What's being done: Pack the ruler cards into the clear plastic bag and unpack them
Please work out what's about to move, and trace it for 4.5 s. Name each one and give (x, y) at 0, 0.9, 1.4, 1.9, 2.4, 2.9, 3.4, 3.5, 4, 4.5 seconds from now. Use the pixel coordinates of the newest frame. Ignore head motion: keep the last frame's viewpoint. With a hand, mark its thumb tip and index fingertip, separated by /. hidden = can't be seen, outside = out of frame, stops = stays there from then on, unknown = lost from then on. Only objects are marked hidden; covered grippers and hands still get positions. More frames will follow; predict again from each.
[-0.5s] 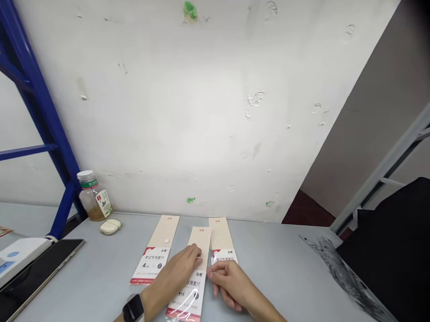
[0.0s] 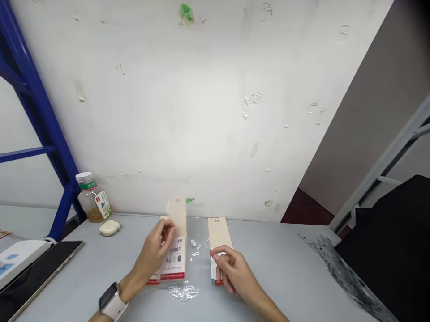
red and cream ruler card: (175, 240) (163, 246) (156, 247) stops
red and cream ruler card: (221, 246) (222, 250) (227, 250) (218, 269) (208, 263) (205, 263) (196, 263) (197, 263) (199, 258) (200, 261)
clear plastic bag: (175, 241) (163, 248) (156, 249) stops
left hand: (174, 229)/(175, 232) (171, 239)/(171, 239) (193, 249)/(194, 249) (195, 249)/(195, 253) (197, 252)/(196, 258) (198, 254)/(202, 255) (199, 255)/(201, 263) (200, 257)/(203, 265) (194, 243)/(192, 241) (194, 241)/(193, 235)
right hand: (214, 252)/(209, 258) (229, 264)/(229, 246) (235, 262)/(236, 256) (223, 262)/(222, 246) (215, 261)/(215, 245) (214, 262)/(216, 246) (204, 270)/(206, 257) (203, 269)/(204, 258) (206, 263)/(207, 257) (209, 265)/(210, 249)

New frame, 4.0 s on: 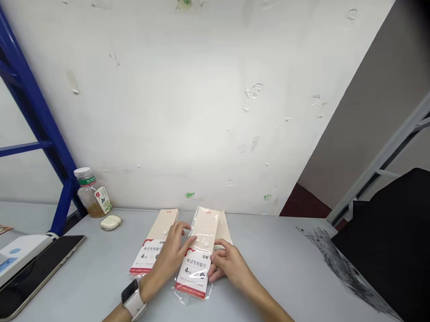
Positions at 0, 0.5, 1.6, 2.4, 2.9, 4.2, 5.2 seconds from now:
red and cream ruler card: (200, 250) (200, 253) (163, 240) (163, 239) (157, 241) stops
teal and cream ruler card: (224, 233) (224, 233) (220, 243) (225, 245) (226, 242) (199, 259) (195, 255)
clear plastic bag: (198, 253) (199, 255) (162, 243) (163, 241) (157, 243) stops
clear plastic bag: hidden hidden (186, 249) (186, 249) (184, 255) (194, 264) (195, 257)
left hand: (194, 236)/(192, 234) (194, 234)/(193, 229) (165, 229)/(165, 223) (165, 232)/(166, 226) (190, 242)/(196, 243) (198, 248)/(200, 254) (187, 230)/(186, 230)
right hand: (206, 255)/(207, 249) (209, 258)/(210, 242) (226, 249)/(220, 243) (230, 263)/(228, 247) (229, 251)/(234, 223) (209, 260)/(210, 245) (209, 254)/(209, 238)

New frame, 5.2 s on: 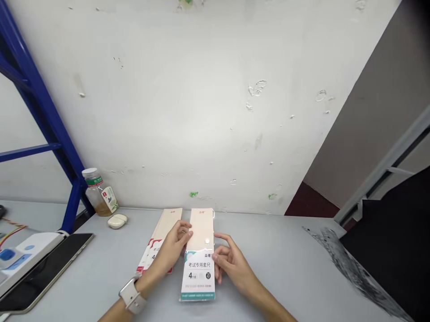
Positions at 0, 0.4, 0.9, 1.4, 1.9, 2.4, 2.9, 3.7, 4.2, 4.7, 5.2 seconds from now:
teal and cream ruler card: (200, 253) (166, 238) (167, 238) (207, 240) (211, 240) stops
clear plastic bag: (200, 255) (166, 240) (167, 241) (207, 243) (212, 243) stops
left hand: (192, 229)/(190, 228) (162, 219)/(165, 220) (162, 225)/(164, 221) (192, 238)/(194, 230) (200, 251)/(208, 252) (200, 241)/(207, 244) (201, 237)/(204, 234) (204, 238)/(204, 234) (204, 241)/(205, 234) (203, 240)/(206, 235) (194, 243)/(194, 224)
right hand: (213, 253)/(213, 237) (218, 246)/(214, 245) (218, 248)/(214, 247) (228, 238)/(225, 230) (229, 238)/(227, 232) (225, 244)/(222, 240) (221, 246)/(222, 247) (223, 242)/(223, 248) (224, 239)/(223, 249) (224, 241)/(221, 248) (226, 246)/(229, 226)

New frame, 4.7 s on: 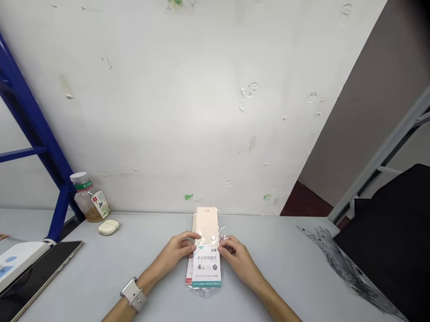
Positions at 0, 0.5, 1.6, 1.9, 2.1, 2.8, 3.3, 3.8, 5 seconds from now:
left hand: (198, 245)/(201, 240) (189, 248)/(189, 228) unknown
right hand: (220, 246)/(217, 252) (222, 250)/(226, 230) unknown

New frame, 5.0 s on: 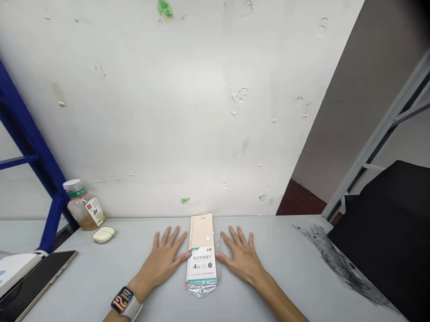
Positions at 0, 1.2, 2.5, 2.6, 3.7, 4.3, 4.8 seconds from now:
red and cream ruler card: hidden hidden hidden hidden (201, 250) (202, 248) (219, 238)
teal and cream ruler card: (202, 249) (202, 249) (210, 253) (209, 254) (232, 247) stops
clear plastic bag: hidden hidden hidden hidden (201, 253) (202, 250) (190, 244)
clear plastic bag: (204, 251) (204, 252) (194, 256) (194, 257) (168, 260) (168, 266) (168, 266)
left hand: (188, 255)/(188, 233) (193, 251)/(188, 254) (191, 245)/(194, 231) (194, 249)/(197, 233) (180, 244)/(184, 239) (192, 244)/(194, 238) (181, 238)/(185, 231)
right hand: (217, 253)/(222, 232) (216, 251)/(214, 253) (221, 241)/(227, 255) (220, 242)/(226, 257) (238, 236)/(238, 244) (213, 248)/(213, 252) (228, 234)/(231, 242)

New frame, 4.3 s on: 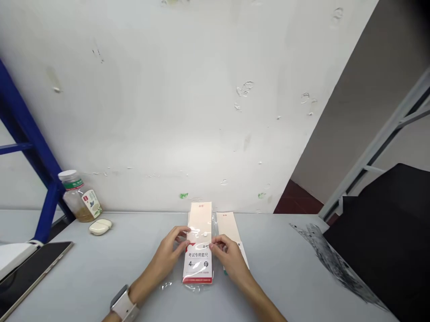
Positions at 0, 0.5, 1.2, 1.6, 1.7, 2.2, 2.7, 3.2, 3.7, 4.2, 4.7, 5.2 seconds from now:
red and cream ruler card: hidden (198, 244) (198, 244) (198, 244) (198, 244) (199, 244) (201, 242) (202, 240) (200, 242) (218, 232) (231, 242) (232, 242)
red and cream ruler card: (199, 243) (217, 234) (231, 242) (228, 241) (228, 241) (228, 241) (228, 241) (228, 241) (228, 241) (228, 241) hidden hidden
clear plastic bag: hidden hidden (198, 245) (198, 245) (198, 245) (200, 246) (204, 244) (203, 241) (202, 243) (189, 236) (170, 244) (172, 249)
clear plastic bag: (200, 245) (188, 239) (170, 251) (170, 254) (170, 254) (170, 254) (170, 254) (170, 254) (170, 254) (170, 254) hidden hidden
left hand: (190, 239)/(192, 232) (179, 233)/(183, 225) (175, 236)/(178, 232) (181, 241)/(184, 234) (188, 250)/(192, 242) (191, 251)/(192, 239) (191, 251)/(192, 237) (195, 244)/(195, 232) (194, 244)/(194, 234) (182, 238)/(183, 229) (165, 236)/(161, 226) (172, 238)/(171, 234)
right hand: (211, 244)/(210, 247) (226, 230)/(228, 238) (241, 241)/(238, 238) (224, 240)/(220, 241) (213, 249)/(210, 247) (214, 245)/(211, 247) (214, 247)/(212, 249) (211, 243)/(213, 251) (212, 242)/(213, 250) (226, 232)/(229, 241) (240, 243)/(242, 239) (242, 238)/(242, 240)

